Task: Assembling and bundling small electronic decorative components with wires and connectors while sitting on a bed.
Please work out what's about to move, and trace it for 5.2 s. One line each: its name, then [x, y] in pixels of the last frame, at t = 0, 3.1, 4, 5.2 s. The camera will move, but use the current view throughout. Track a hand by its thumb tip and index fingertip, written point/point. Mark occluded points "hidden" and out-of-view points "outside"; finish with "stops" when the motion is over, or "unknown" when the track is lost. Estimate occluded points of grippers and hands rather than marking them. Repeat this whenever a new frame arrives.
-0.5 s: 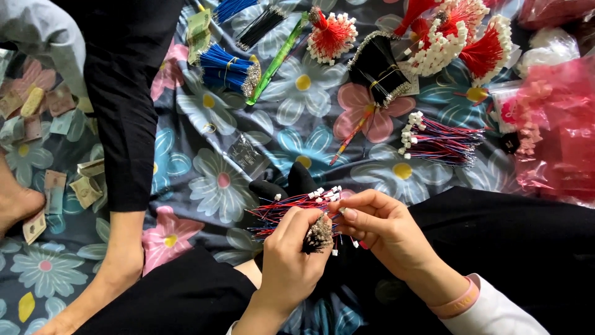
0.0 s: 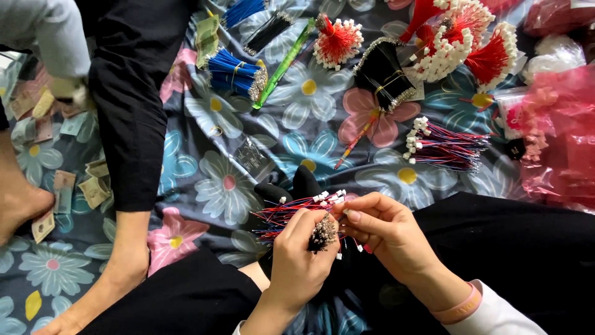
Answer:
bundle of black wires with metal tips: [322, 234] [288, 248] [314, 226] [306, 199]
small bunch of red-blue wires with white connectors: [348, 218] hidden [378, 231] [381, 193]
left hand: [334, 229]/[331, 223] [313, 249]/[310, 251] [330, 225]/[328, 227] [326, 198]/[325, 204]
right hand: [353, 217]/[349, 208] [341, 233]/[331, 229] [356, 217]/[342, 206] [369, 202]/[379, 198]

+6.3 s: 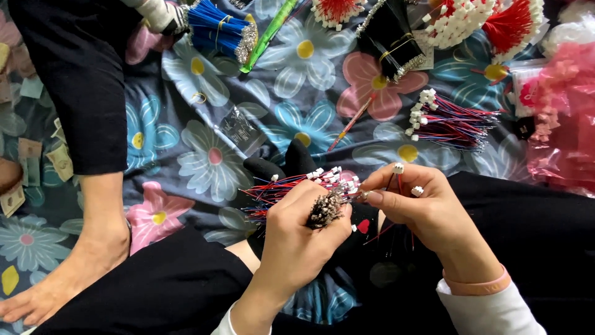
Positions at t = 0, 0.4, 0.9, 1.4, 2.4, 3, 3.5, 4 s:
bundle of black wires with metal tips: [324, 210] [321, 208] [323, 191] [292, 175] [327, 205] [317, 192] stops
small bunch of red-blue wires with white connectors: [402, 191] [399, 192] [389, 188] [421, 166] [388, 190] [384, 191] [380, 195] [394, 188]
left hand: [346, 207]/[329, 223] [344, 204]/[327, 223] [352, 195]/[350, 201] [307, 178]/[307, 184] [339, 211]/[317, 226] [336, 203]/[333, 212] [341, 197]/[336, 212] [340, 184]/[348, 187]
right hand: [368, 197]/[365, 191] [367, 202]/[364, 194] [362, 183]/[347, 182] [404, 158]/[403, 158] [364, 199]/[357, 190] [353, 195]/[351, 190] [352, 190]/[345, 181] [380, 166]/[374, 156]

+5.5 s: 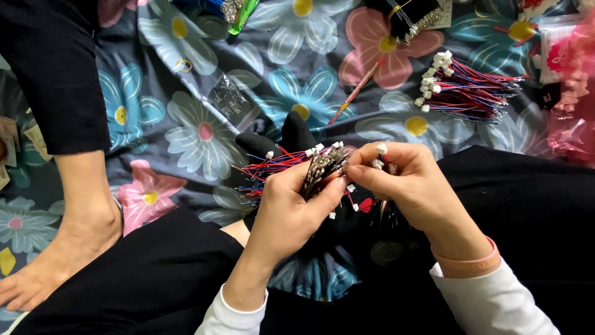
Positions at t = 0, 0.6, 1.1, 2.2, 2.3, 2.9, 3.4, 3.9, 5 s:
bundle of black wires with metal tips: [323, 169] [328, 178] [325, 169] [270, 147] [272, 149] [301, 166] [291, 161] [294, 157] [261, 131]
small bunch of red-blue wires with white connectors: [384, 167] [380, 166] [378, 168] [363, 144] [362, 137] [390, 150] [384, 155] [377, 157] [447, 103]
left hand: [351, 177]/[341, 189] [340, 186]/[315, 212] [336, 181]/[312, 207] [304, 155]/[301, 153] [309, 158]/[304, 154] [324, 170]/[317, 184] [316, 172]/[313, 181] [318, 167]/[316, 176] [276, 142]/[287, 133]
right hand: [348, 170]/[344, 165] [355, 161]/[347, 165] [348, 164]/[345, 170] [348, 150]/[351, 144] [351, 145]/[350, 136] [352, 160]/[342, 147] [343, 164]/[335, 157] [339, 164]/[330, 154] [408, 90]/[415, 95]

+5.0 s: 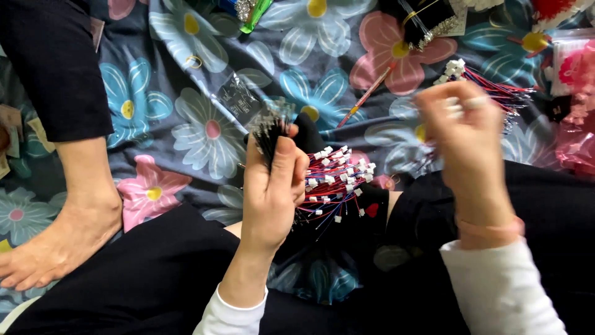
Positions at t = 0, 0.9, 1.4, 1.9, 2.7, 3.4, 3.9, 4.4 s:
bundle of black wires with metal tips: [270, 132] [288, 153] [290, 158] [276, 182] [315, 169] [326, 170] [220, 137] [208, 129]
small bunch of red-blue wires with white connectors: [456, 112] [413, 152] [456, 141] [409, 141] [399, 156] [392, 158] [457, 127] [344, 144]
left hand: [285, 143]/[296, 135] [323, 170]/[321, 173] [325, 174]/[323, 171] [322, 181]/[317, 187] [329, 173]/[308, 196] [327, 182]/[329, 179] [240, 125]/[268, 134] [206, 108]/[213, 108]
right hand: [417, 97]/[424, 102] [380, 160]/[380, 163] [407, 157]/[404, 150] [366, 140]/[361, 135] [360, 161]/[349, 156] [354, 165]/[352, 161] [482, 86]/[455, 101] [320, 153]/[317, 139]

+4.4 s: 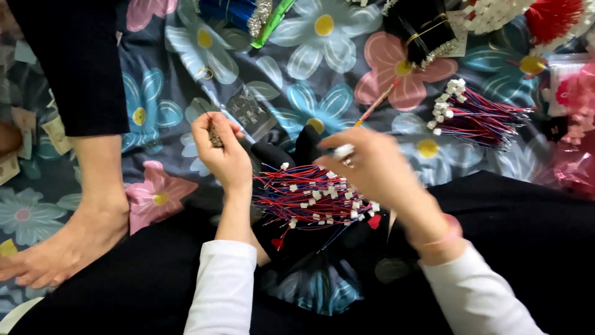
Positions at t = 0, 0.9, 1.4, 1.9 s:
bundle of black wires with metal tips: [216, 136] [276, 186] [288, 193] [283, 184]
small bunch of red-blue wires with white connectors: [346, 154] [367, 166] [370, 174] [365, 175]
left hand: [214, 116]/[221, 116] [312, 187]/[310, 191] [321, 201]/[316, 204] [320, 190]/[311, 203]
right hand: [322, 163]/[320, 149] [332, 169]/[324, 166] [343, 178]/[334, 175] [339, 179]/[333, 178]

